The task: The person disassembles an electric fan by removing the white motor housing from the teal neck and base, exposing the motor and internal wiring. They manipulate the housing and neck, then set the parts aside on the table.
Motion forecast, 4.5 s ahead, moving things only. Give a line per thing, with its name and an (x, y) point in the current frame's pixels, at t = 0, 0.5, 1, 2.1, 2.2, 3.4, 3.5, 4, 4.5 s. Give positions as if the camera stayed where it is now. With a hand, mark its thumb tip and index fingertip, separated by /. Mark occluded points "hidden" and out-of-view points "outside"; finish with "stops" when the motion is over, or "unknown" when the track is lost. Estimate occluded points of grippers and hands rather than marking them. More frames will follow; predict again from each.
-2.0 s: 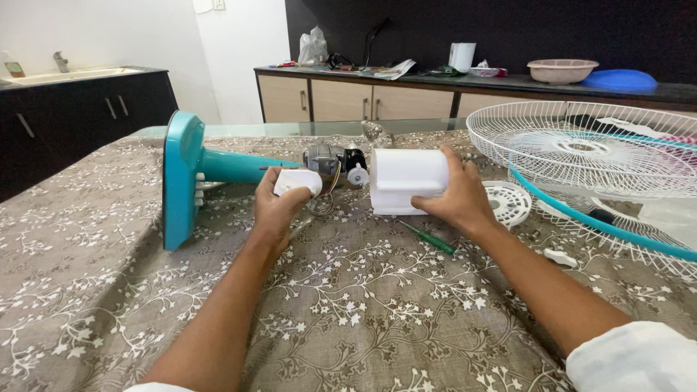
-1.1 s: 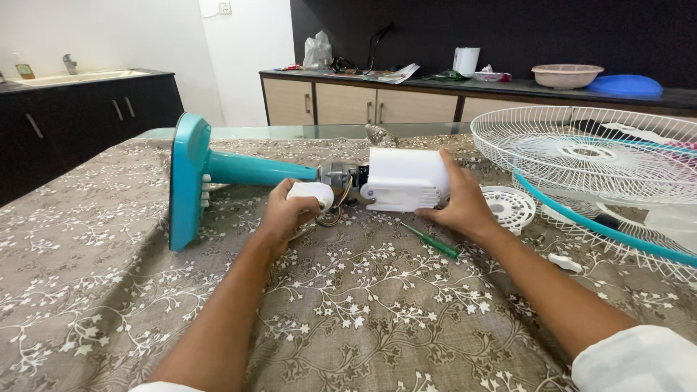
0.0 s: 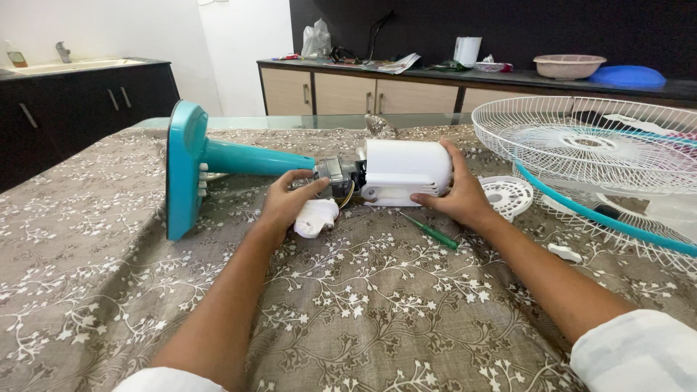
white plastic motor housing: (406, 172) (404, 171) (395, 172) (394, 165) (395, 164) (409, 156) (413, 154) (412, 151) (402, 150)
metal fan motor with white neck bracket: (333, 176) (333, 176) (328, 176) (321, 156) (324, 154) (333, 166) (334, 166) (338, 176) (343, 182)
left hand: (326, 183)/(310, 174) (337, 195)/(306, 183) (335, 191)/(301, 190) (332, 184)/(291, 161) (333, 184)/(293, 158) (328, 177)/(313, 181) (328, 177)/(323, 187) (330, 183)/(323, 195) (332, 187)/(328, 199)
right hand: (410, 202)/(444, 140) (415, 205)/(445, 138) (418, 198)/(441, 147) (408, 203)/(431, 136) (408, 205)/(432, 135) (426, 179)/(434, 139) (430, 177)/(439, 141) (429, 173)/(443, 136) (434, 178)/(430, 141)

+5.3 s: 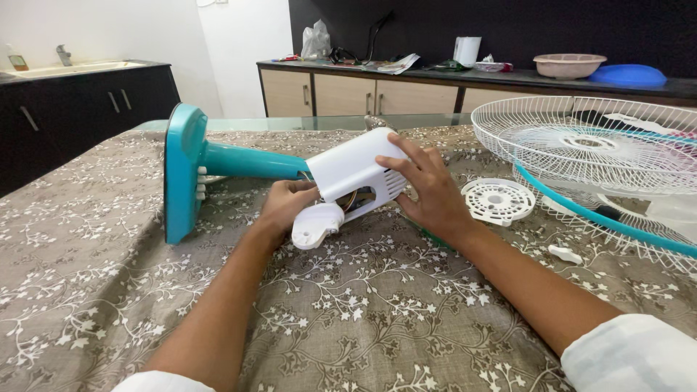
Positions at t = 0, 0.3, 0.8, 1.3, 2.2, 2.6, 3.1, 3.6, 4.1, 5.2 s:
white plastic motor housing: (357, 172) (361, 171) (364, 172) (362, 174) (368, 173) (379, 173) (381, 178) (378, 177) (370, 170) (382, 174)
metal fan motor with white neck bracket: (342, 197) (343, 197) (347, 198) (347, 197) (333, 194) (335, 181) (333, 184) (327, 182) hidden (334, 174)
left hand: (320, 191)/(320, 188) (326, 188)/(321, 187) (333, 189)/(321, 189) (335, 194)/(323, 198) (341, 195)/(323, 177) (349, 198)/(330, 161) (331, 201)/(339, 162) (326, 200)/(330, 157) (320, 193)/(324, 163) (330, 197)/(336, 159)
right hand: (397, 196)/(378, 159) (399, 194)/(384, 155) (402, 193)/(388, 156) (401, 195)/(389, 157) (419, 152)/(410, 152) (426, 167)/(412, 134) (406, 211)/(408, 147) (403, 202)/(406, 142) (396, 195)/(402, 135) (415, 157)/(401, 149)

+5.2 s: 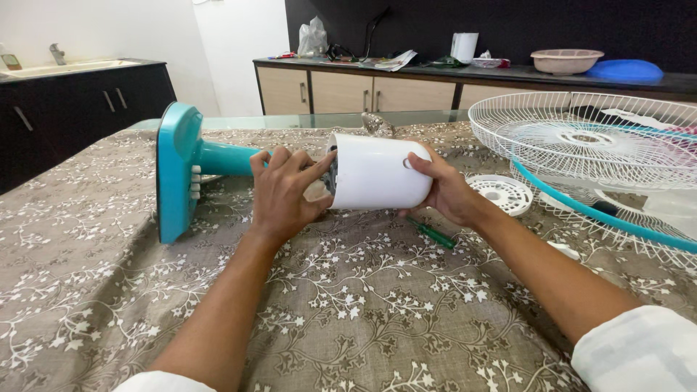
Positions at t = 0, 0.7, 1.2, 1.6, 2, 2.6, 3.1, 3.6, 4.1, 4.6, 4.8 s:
white plastic motor housing: (379, 172) (381, 174) (384, 172) (403, 167) (411, 164) (431, 151) (413, 141) (405, 139) (402, 153) (393, 176) (394, 176)
metal fan motor with white neck bracket: (331, 172) (333, 174) (332, 175) (345, 169) (349, 168) (337, 153) (337, 145) (337, 155) (342, 166) (339, 185) (337, 184)
left hand: (327, 195)/(333, 157) (328, 195)/(336, 157) (333, 202)/(334, 157) (341, 206)/(327, 154) (339, 206)/(325, 153) (334, 190)/(305, 144) (340, 185)/(307, 136) (345, 186)/(312, 145) (351, 192)/(318, 153) (342, 196)/(317, 183) (335, 188)/(315, 188)
right hand: (412, 155)/(398, 147) (414, 150)/(395, 158) (419, 150)/(406, 138) (442, 133)/(414, 152) (451, 130)/(424, 152) (481, 126)/(447, 147) (474, 113)/(428, 130) (444, 128)/(442, 117) (441, 129)/(427, 137) (424, 147)/(417, 189) (426, 146)/(418, 186)

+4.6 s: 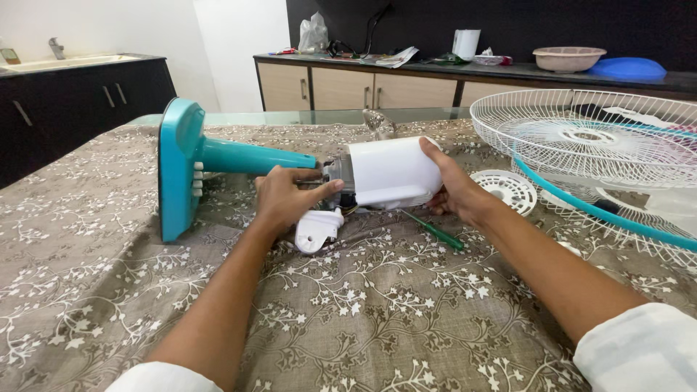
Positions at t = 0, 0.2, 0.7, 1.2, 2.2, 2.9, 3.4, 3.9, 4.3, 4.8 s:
white plastic motor housing: (394, 172) (395, 173) (396, 173) (389, 186) (350, 205) (341, 218) (338, 218) (340, 219) (330, 217) (320, 214)
metal fan motor with white neck bracket: (340, 181) (338, 180) (345, 188) (332, 186) hidden (312, 165) (312, 165) (316, 166) (371, 171) (374, 180)
left hand: (343, 192)/(317, 180) (336, 184)/(315, 185) (353, 156)/(342, 167) (329, 205)/(326, 188) (301, 167)/(317, 184) (342, 168)/(335, 180) (336, 179)/(313, 171) (336, 193)/(298, 167) (329, 184)/(297, 172) (324, 171)/(300, 151)
right hand: (425, 143)/(418, 186) (428, 142)/(419, 183) (417, 158)/(429, 156) (427, 145)/(421, 183) (376, 169)/(362, 173) (390, 168)/(379, 188) (379, 201)/(363, 147) (367, 209)/(338, 159) (366, 214)/(352, 161) (364, 218)/(351, 160)

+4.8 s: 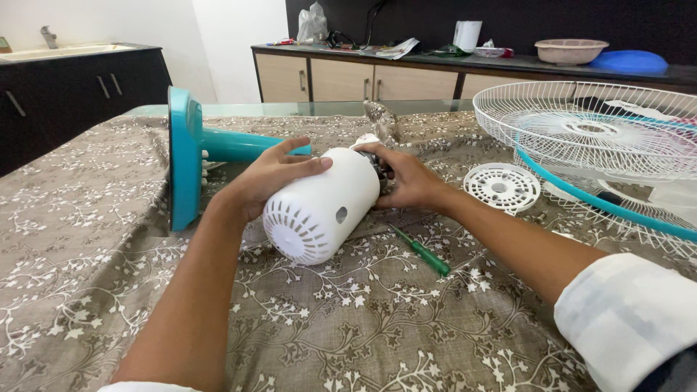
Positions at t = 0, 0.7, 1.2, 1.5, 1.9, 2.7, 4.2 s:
white plastic motor housing: (322, 206) (331, 199) (334, 189) (331, 161) (351, 166) (348, 166) (321, 166)
metal fan motor with white neck bracket: (380, 170) (400, 170) (404, 167) (414, 154) (412, 163) (410, 168) (405, 161)
left hand: (327, 162)/(302, 142) (304, 204)/(303, 129) (316, 216)/(306, 148) (317, 173)/(297, 137) (340, 165)/(317, 131) (344, 195)/(312, 131) (305, 192)/(286, 135)
right hand: (367, 210)/(354, 152) (392, 209)/(394, 144) (401, 205)/(404, 140) (407, 194)/(418, 129) (403, 199)/(411, 136) (403, 205)/(404, 144) (411, 197)/(407, 133)

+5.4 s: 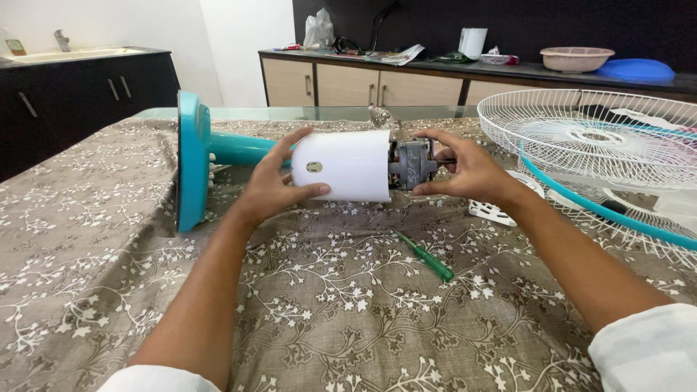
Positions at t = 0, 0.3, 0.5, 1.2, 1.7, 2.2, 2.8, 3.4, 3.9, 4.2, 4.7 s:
white plastic motor housing: (342, 166) (334, 167) (332, 166) (327, 168) (325, 173) (321, 175) (343, 170) (346, 171) (349, 158) (353, 165) (357, 179)
metal fan motor with white neck bracket: (414, 164) (409, 166) (410, 165) (407, 163) (407, 166) (408, 170) (410, 162) (412, 164) (415, 149) (412, 149) (413, 167)
left hand: (328, 194)/(307, 128) (320, 196)/(300, 131) (319, 197)/(298, 128) (310, 192)/(297, 139) (308, 193)/(295, 145) (299, 193)/(294, 145) (330, 205)/(307, 133) (324, 206)/(309, 137) (329, 202)/(306, 130) (338, 197)/(311, 155) (355, 188)/(329, 148)
right hand: (416, 199)/(413, 137) (417, 200)/(414, 139) (416, 199)/(412, 137) (417, 197)/(411, 135) (417, 201)/(408, 135) (419, 203)/(408, 138) (407, 201)/(405, 132) (411, 201)/(407, 135) (409, 194)/(410, 119) (408, 185)/(412, 128) (409, 184)/(423, 140)

